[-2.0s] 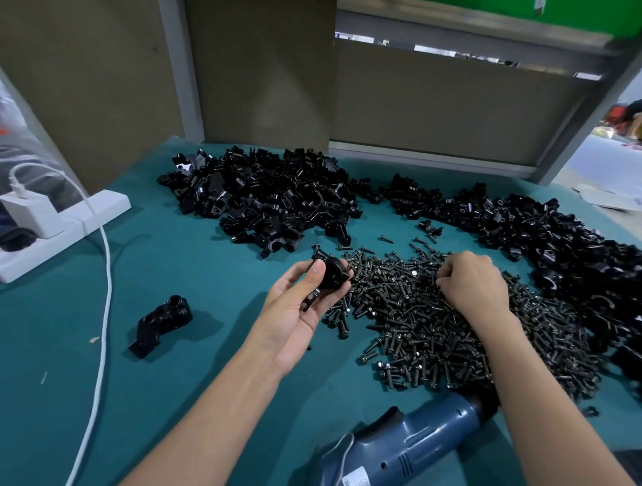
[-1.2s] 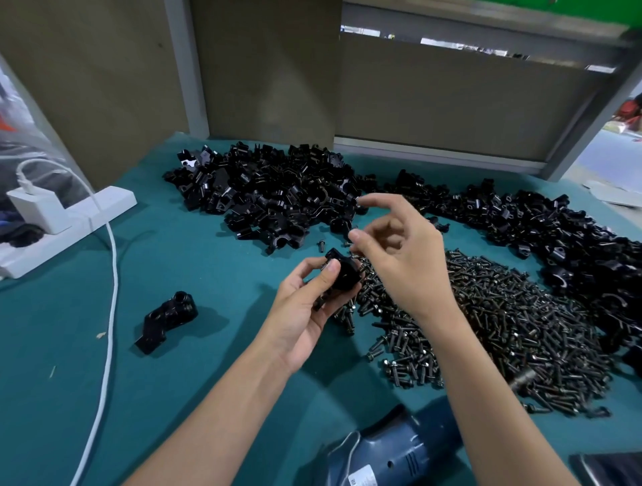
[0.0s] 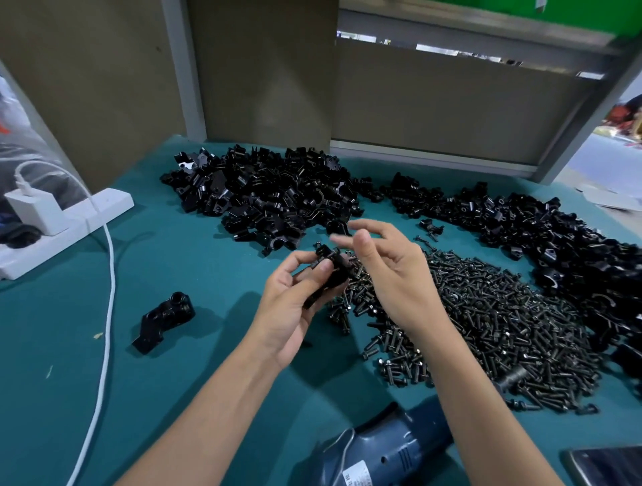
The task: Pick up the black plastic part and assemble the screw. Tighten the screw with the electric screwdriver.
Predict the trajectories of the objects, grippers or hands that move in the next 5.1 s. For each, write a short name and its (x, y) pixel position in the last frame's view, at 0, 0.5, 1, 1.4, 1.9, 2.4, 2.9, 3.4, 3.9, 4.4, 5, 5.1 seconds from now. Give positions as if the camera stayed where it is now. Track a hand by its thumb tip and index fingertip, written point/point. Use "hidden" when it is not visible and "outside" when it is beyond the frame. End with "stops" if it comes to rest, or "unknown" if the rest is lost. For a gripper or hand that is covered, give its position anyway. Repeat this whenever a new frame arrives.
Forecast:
black plastic clamp part: (331, 269) (320, 271) (315, 273) (314, 275) stops
blue electric screwdriver: (406, 441) (413, 436) (449, 370) (460, 272) (471, 181) (450, 176) (446, 180) (448, 179) (449, 178) (445, 180) (443, 187) (444, 187)
dark metal screw: (336, 253) (336, 258) (333, 263) (330, 261) (327, 258) (316, 264) (317, 270) (320, 269) (320, 270) (317, 270) stops
left hand: (329, 265)/(324, 260) (313, 257)/(324, 253) (339, 287)/(325, 265) (345, 287)/(332, 255) (339, 288)/(329, 259) (348, 293)/(335, 260) (346, 295)/(336, 264) (345, 298)/(336, 271) (342, 296)/(332, 269) (342, 295)/(329, 269) (345, 292)/(331, 265) (343, 291)/(330, 263)
right hand: (354, 232)/(334, 233) (401, 468)/(370, 402) (439, 356)/(444, 304) unknown

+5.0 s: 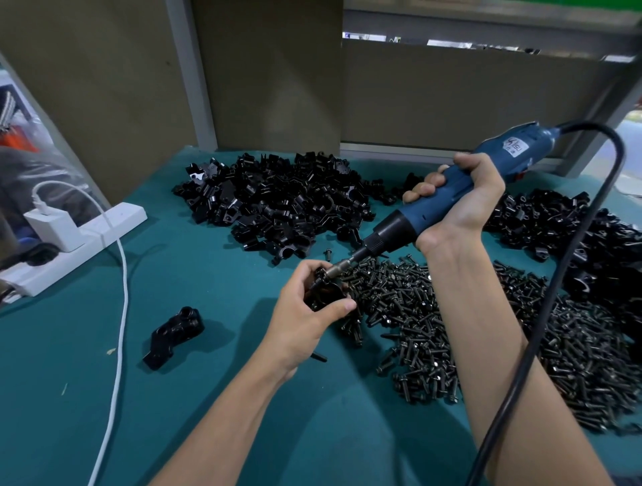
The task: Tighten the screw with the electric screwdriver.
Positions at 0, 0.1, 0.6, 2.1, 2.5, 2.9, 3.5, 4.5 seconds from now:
black plastic clamp part: (324, 292) (325, 291) (315, 289) (317, 304) (313, 305) (312, 306) (312, 308) (327, 302)
blue electric screwdriver: (456, 190) (457, 190) (448, 194) (511, 272) (505, 274) (498, 275) (497, 277) (539, 273)
dark metal screw: (325, 278) (325, 277) (317, 276) (341, 305) (338, 310) (336, 311) (338, 316) hidden
left hand: (356, 304)/(340, 276) (354, 303)/(339, 274) (344, 300)/(332, 274) (338, 334)/(324, 296) (336, 335)/(324, 292) (335, 335)/(325, 290) (336, 336)/(325, 293) (331, 303)/(356, 318)
right hand: (445, 159)/(447, 174) (445, 159)/(447, 174) (437, 166)/(436, 181) (517, 241)/(504, 246) (516, 247)/(496, 246) (514, 249)/(493, 248) (509, 250)/(491, 249) (563, 252)/(541, 237)

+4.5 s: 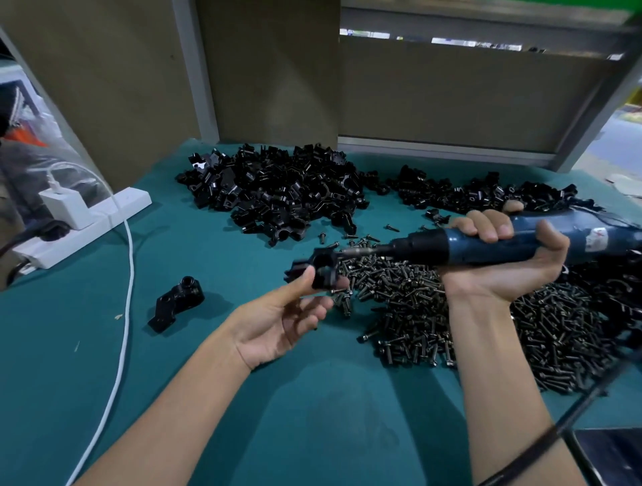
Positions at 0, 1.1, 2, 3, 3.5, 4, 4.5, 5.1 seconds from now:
black plastic clamp part: (316, 269) (316, 236) (295, 267) (310, 294) (311, 289) (311, 285) (316, 288) (310, 289)
blue electric screwdriver: (507, 241) (502, 253) (482, 249) (476, 244) (477, 246) (477, 253) (474, 260) (463, 233)
dark metal screw: hidden hidden hidden (331, 304) (331, 299) (334, 290) (338, 287) (330, 296)
left hand: (319, 267)/(343, 285) (323, 239)/(317, 232) (311, 270)/(313, 259) (326, 313)/(327, 310) (328, 310)/(327, 302) (334, 305)/(333, 281) (339, 305)/(339, 278) (333, 307)/(323, 297)
right hand: (528, 222)/(509, 208) (511, 228)/(498, 226) (492, 225)/(477, 223) (483, 223)/(464, 219) (484, 223)/(465, 222) (483, 225)/(473, 233) (483, 229)/(473, 243) (513, 206)/(457, 210)

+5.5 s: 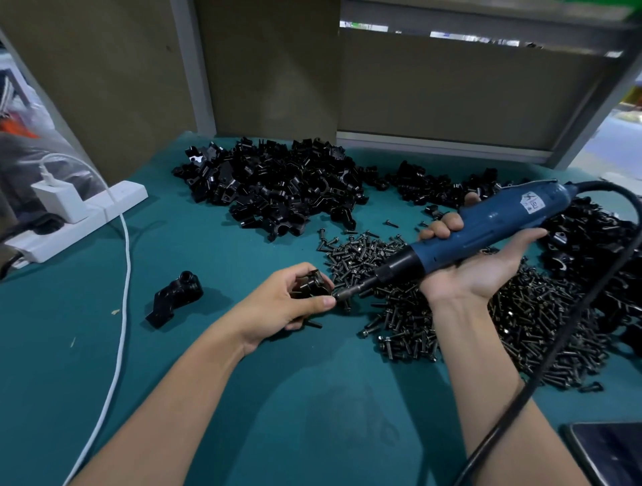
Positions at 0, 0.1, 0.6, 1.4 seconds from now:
blue electric screwdriver: (471, 230) (478, 230) (474, 239) (477, 245)
right hand: (539, 230)/(466, 201) (547, 233)/(472, 203) (541, 240)/(468, 212) (484, 211)/(468, 224)

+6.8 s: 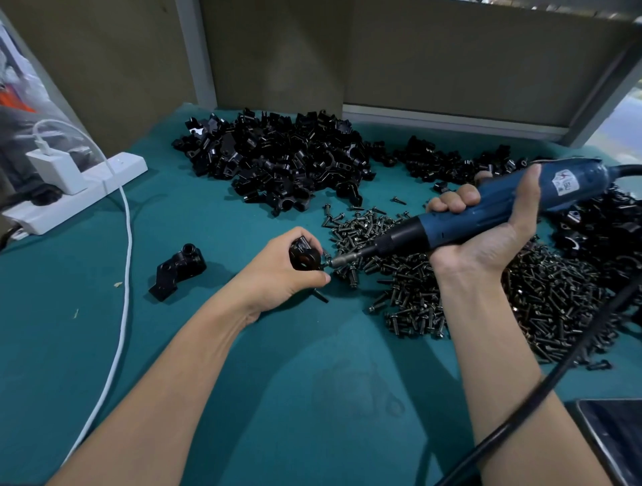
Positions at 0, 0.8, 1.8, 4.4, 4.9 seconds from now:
black plastic clamp part: (305, 256) (308, 263) (311, 264) (322, 273) (324, 273)
dark metal screw: (327, 264) (326, 274) (329, 277) (337, 268) (338, 268)
left hand: (330, 279)/(320, 257) (327, 291)/(319, 274) (334, 292)/(323, 277) (339, 270)/(312, 282) (340, 262)/(313, 276)
right hand: (521, 168)/(479, 181) (510, 180)/(471, 190) (523, 181)/(478, 183) unknown

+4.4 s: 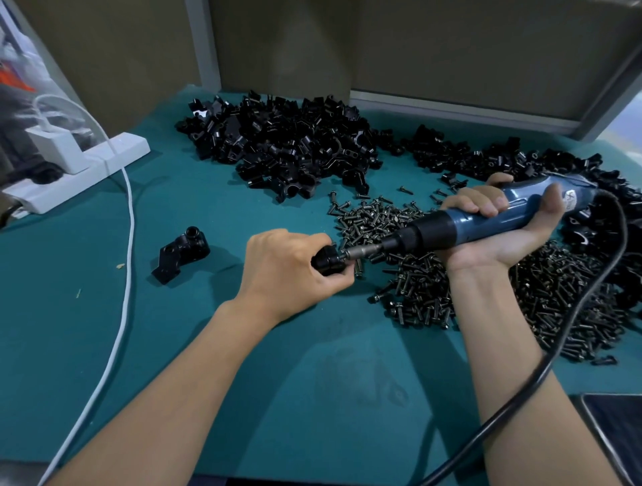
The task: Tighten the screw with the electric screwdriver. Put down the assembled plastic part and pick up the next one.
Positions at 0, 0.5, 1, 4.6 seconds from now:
black plastic clamp part: (328, 261) (341, 260) (345, 260) (102, 77)
blue electric screwdriver: hidden hidden (492, 213) (482, 184)
left hand: (345, 257)/(317, 269) (347, 249)/(318, 263) (344, 247)/(315, 256) (273, 182)/(289, 172)

